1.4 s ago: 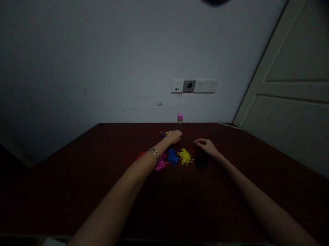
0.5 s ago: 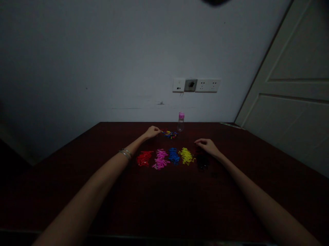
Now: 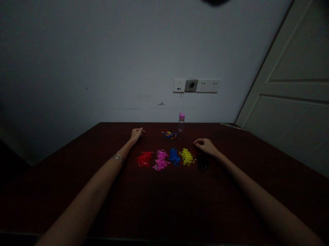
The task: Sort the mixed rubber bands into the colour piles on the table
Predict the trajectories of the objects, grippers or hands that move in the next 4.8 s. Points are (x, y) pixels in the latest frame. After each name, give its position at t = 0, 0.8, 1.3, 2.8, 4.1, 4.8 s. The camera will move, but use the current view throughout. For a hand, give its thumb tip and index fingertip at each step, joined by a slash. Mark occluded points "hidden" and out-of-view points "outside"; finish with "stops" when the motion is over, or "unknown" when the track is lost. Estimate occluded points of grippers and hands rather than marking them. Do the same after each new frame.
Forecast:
pink rubber band: hidden hidden hidden hidden (171, 142) (164, 148)
left hand: (142, 128)/(144, 132) (141, 128)/(143, 133) (141, 128)/(143, 132) (143, 129)/(144, 133) (171, 142)/(172, 143) (162, 146)/(165, 147)
right hand: (196, 144)/(193, 144) (175, 138)/(173, 133) (178, 138)/(174, 133) (160, 142)/(156, 139) (196, 136)/(195, 137) (196, 137)/(194, 138)

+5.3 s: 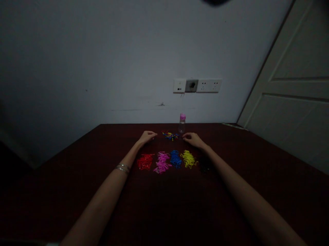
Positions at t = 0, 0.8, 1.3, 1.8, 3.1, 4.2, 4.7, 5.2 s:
black rubber band: hidden (178, 136) (182, 137) (202, 155) hidden hidden hidden hidden
left hand: (157, 134)/(157, 136) (157, 136)/(156, 139) (157, 136)/(156, 139) (157, 137)/(156, 140) (169, 139)/(169, 139) (165, 140)/(166, 141) (156, 135)/(156, 138) (156, 136)/(157, 138)
right hand: (184, 139)/(182, 138) (179, 136)/(179, 137) (184, 137)/(183, 138) (205, 155)/(203, 154) (199, 137)/(199, 142) (198, 139)/(197, 142) (182, 142)/(180, 139) (181, 139)/(177, 137)

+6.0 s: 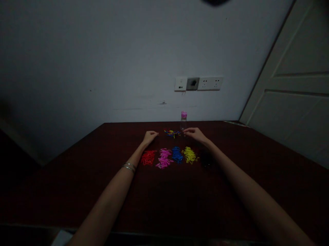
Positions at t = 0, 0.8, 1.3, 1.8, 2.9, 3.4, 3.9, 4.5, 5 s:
yellow rubber band: hidden hidden hidden hidden hidden hidden hidden (181, 131) (187, 140)
left hand: (158, 133)/(159, 136) (168, 137)/(168, 136) (166, 135)/(167, 135) (165, 134)/(166, 134) (171, 136)/(172, 135) (152, 133)/(153, 132) unknown
right hand: (185, 134)/(183, 133) (193, 135)/(192, 136) (193, 135)/(192, 136) (193, 135)/(191, 136) (192, 136)/(191, 136) (185, 137)/(182, 134) (180, 135)/(177, 134) (183, 132)/(180, 131) (189, 139)/(185, 138)

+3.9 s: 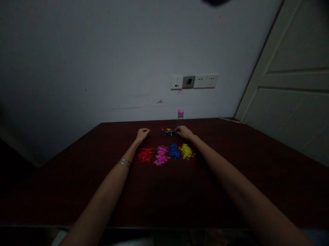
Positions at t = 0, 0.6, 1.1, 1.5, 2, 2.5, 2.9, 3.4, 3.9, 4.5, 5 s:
yellow rubber band: hidden (178, 129) (183, 137) hidden hidden hidden hidden hidden hidden hidden hidden
blue rubber band: hidden hidden hidden hidden hidden hidden (164, 134) (172, 143) hidden hidden hidden
right hand: (178, 133)/(174, 132) (180, 130)/(177, 129) (185, 137)/(181, 135) (188, 141)/(183, 140) (190, 136)/(188, 135) (191, 136)/(189, 135) (191, 136)/(189, 135) (190, 136)/(188, 136) (190, 137)/(187, 137) (180, 136)/(178, 133) (176, 134)/(174, 134)

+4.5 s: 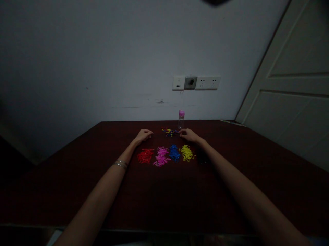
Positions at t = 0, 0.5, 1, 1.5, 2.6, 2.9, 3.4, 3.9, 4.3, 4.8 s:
black rubber band: hidden (175, 134) (178, 133) (183, 135) hidden hidden hidden hidden hidden hidden
black rubber band: hidden hidden hidden hidden hidden (177, 140) (178, 140) (194, 142) (197, 140) hidden
left hand: (152, 133)/(153, 134) (152, 133)/(153, 135) (152, 134)/(153, 135) (152, 134)/(153, 135) (173, 140)/(174, 139) (176, 140)/(178, 140) (176, 139)/(178, 141) (191, 142)/(194, 142) (195, 139)/(194, 142) (150, 129)/(151, 134)
right hand: (181, 137)/(178, 134) (176, 135)/(175, 135) (179, 134)/(178, 134) (185, 136)/(184, 136) (202, 135)/(200, 136) stops

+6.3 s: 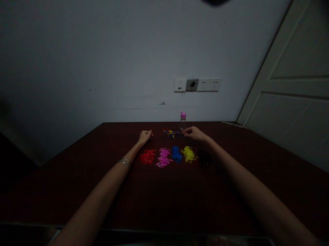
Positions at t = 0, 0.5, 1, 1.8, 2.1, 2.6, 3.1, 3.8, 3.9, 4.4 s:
black rubber band: (182, 134) (200, 148) (200, 150) hidden hidden hidden hidden hidden hidden hidden
pink rubber band: hidden hidden hidden (203, 143) (203, 145) (167, 142) hidden hidden hidden hidden
left hand: (152, 130)/(153, 136) (152, 131)/(153, 137) (152, 131)/(153, 137) (152, 131)/(154, 137) (152, 131)/(154, 137) (152, 131)/(153, 137) (152, 131)/(153, 137) (155, 134)/(155, 137) (158, 135)/(158, 136) (168, 136)/(168, 137)
right hand: (185, 136)/(182, 135) (205, 149)/(199, 148) (207, 151)/(201, 149) (206, 145)/(201, 144) (206, 146)/(202, 146) (172, 143)/(165, 142) (170, 141)/(166, 140) (205, 140)/(203, 138) stops

